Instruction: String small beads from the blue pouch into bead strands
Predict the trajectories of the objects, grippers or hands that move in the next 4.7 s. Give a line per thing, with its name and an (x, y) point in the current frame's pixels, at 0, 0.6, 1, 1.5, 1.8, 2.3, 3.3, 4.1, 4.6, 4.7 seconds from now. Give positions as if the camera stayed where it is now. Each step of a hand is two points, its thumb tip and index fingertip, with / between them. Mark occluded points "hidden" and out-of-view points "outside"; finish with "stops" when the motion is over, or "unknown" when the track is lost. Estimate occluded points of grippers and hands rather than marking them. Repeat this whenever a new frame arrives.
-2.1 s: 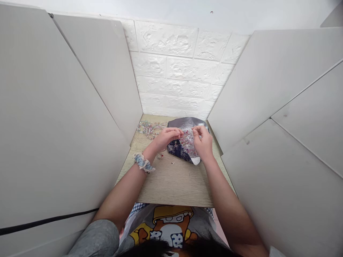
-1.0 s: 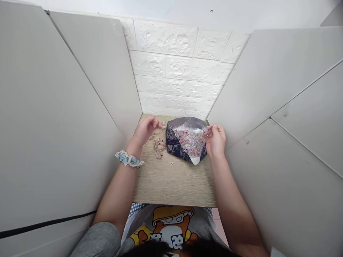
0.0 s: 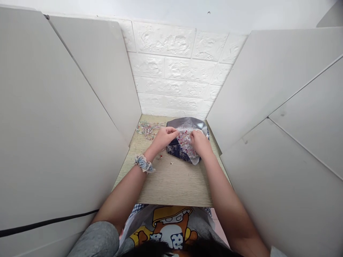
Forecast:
right hand: (192, 135)/(189, 137) (187, 137)/(186, 139) (184, 131)/(182, 132) (183, 131)/(183, 131) (182, 131)/(183, 131) (180, 133)/(181, 133) (189, 134)/(187, 134) (187, 141)/(186, 144) (184, 133)/(182, 133) (184, 134)/(182, 133)

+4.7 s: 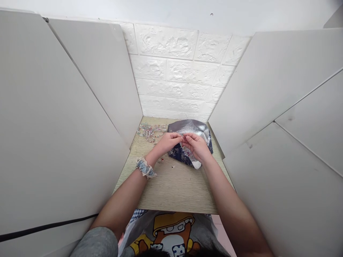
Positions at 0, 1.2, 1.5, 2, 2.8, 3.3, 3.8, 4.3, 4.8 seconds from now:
left hand: (184, 138)/(184, 143) (183, 139)/(180, 144) (182, 139)/(180, 144) (182, 139)/(181, 144) (182, 140)/(181, 144) (182, 140)/(181, 146) (182, 141)/(180, 147) (186, 140)/(184, 145) (182, 133)/(182, 137)
right hand: (186, 136)/(184, 136) (183, 139)/(184, 137) (183, 139)/(184, 138) (184, 139)/(185, 137) (183, 139)/(185, 138) (182, 141)/(183, 139) (182, 142)/(183, 142) (188, 138)/(185, 139) (190, 147)/(188, 150)

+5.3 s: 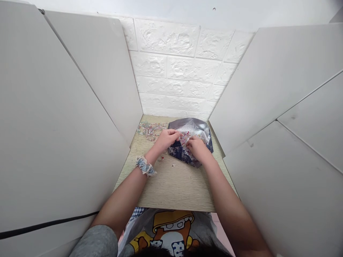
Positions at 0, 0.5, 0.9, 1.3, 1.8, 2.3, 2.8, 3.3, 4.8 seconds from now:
thin beading thread with strung beads: (181, 133) (185, 137) (185, 137) (184, 138) (184, 138) (184, 139) (184, 139) (182, 139) (187, 138)
left hand: (182, 134)/(182, 139) (186, 137)/(184, 142) (186, 138)/(185, 144) (185, 139)/(181, 144) (183, 140)/(180, 145) (183, 141)/(179, 145) (183, 141)/(179, 145) (184, 141)/(180, 149) (187, 140)/(186, 145)
right hand: (189, 146)/(187, 149) (188, 136)/(188, 137) (187, 137)/(187, 137) (187, 138)/(186, 138) (186, 140)/(185, 139) (186, 140)/(185, 140) (186, 140)/(184, 140) (185, 141)/(183, 142) (187, 139)/(187, 141)

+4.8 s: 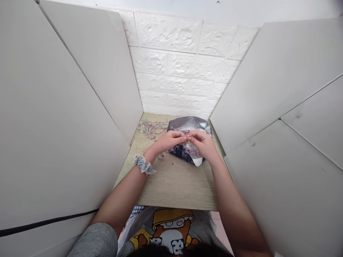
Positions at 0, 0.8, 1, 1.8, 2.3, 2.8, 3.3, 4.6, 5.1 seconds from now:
thin beading thread with strung beads: (187, 137) (181, 132) (181, 132) (182, 133) (182, 134) (185, 134) (185, 135) (185, 134) (195, 128)
left hand: (187, 139)/(186, 144) (183, 133)/(182, 137) (183, 133)/(182, 137) (184, 135)/(182, 139) (184, 136)/(183, 140) (185, 136)/(185, 140) (185, 136)/(185, 140) (187, 134)/(188, 140) (176, 128)/(177, 134)
right hand: (188, 138)/(187, 139) (196, 141)/(193, 143) (195, 141)/(192, 143) (192, 140)/(189, 142) (190, 140)/(190, 143) (188, 131)/(186, 132) (188, 132)/(185, 133) (185, 135)/(184, 137) (219, 124)/(217, 126)

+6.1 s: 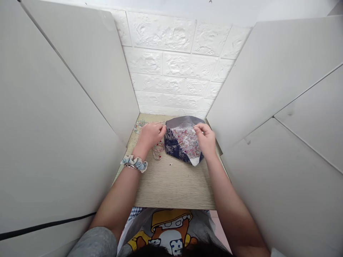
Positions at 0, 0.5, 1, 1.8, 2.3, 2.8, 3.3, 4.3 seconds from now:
thin beading thread with strung beads: (180, 126) (180, 133) (178, 135) (181, 134) (179, 136) (176, 136) (179, 133) (168, 126)
left hand: (167, 127)/(164, 135) (181, 135)/(178, 140) (180, 135)/(176, 142) (181, 135)/(182, 139) (179, 139)/(177, 144) (175, 140)/(173, 145) (179, 134)/(177, 139) (168, 125)/(168, 128)
right hand: (196, 128)/(194, 129) (182, 134)/(180, 136) (185, 137)/(195, 132) (178, 142)/(170, 139) (191, 143)/(189, 144) (184, 138)/(182, 139) (180, 139)/(180, 139) (184, 137)/(182, 136)

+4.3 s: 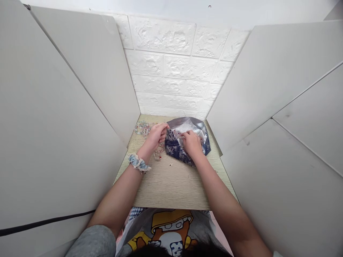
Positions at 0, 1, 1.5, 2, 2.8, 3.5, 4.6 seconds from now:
thin beading thread with strung beads: (168, 126) (174, 130) (179, 133) (179, 134) (179, 135) (179, 137) (179, 133)
left hand: (168, 125)/(168, 129) (174, 129)/(174, 135) (181, 134)/(181, 140) (180, 134)/(180, 140) (180, 135)/(180, 141) (181, 136)/(177, 144) (180, 131)/(179, 137)

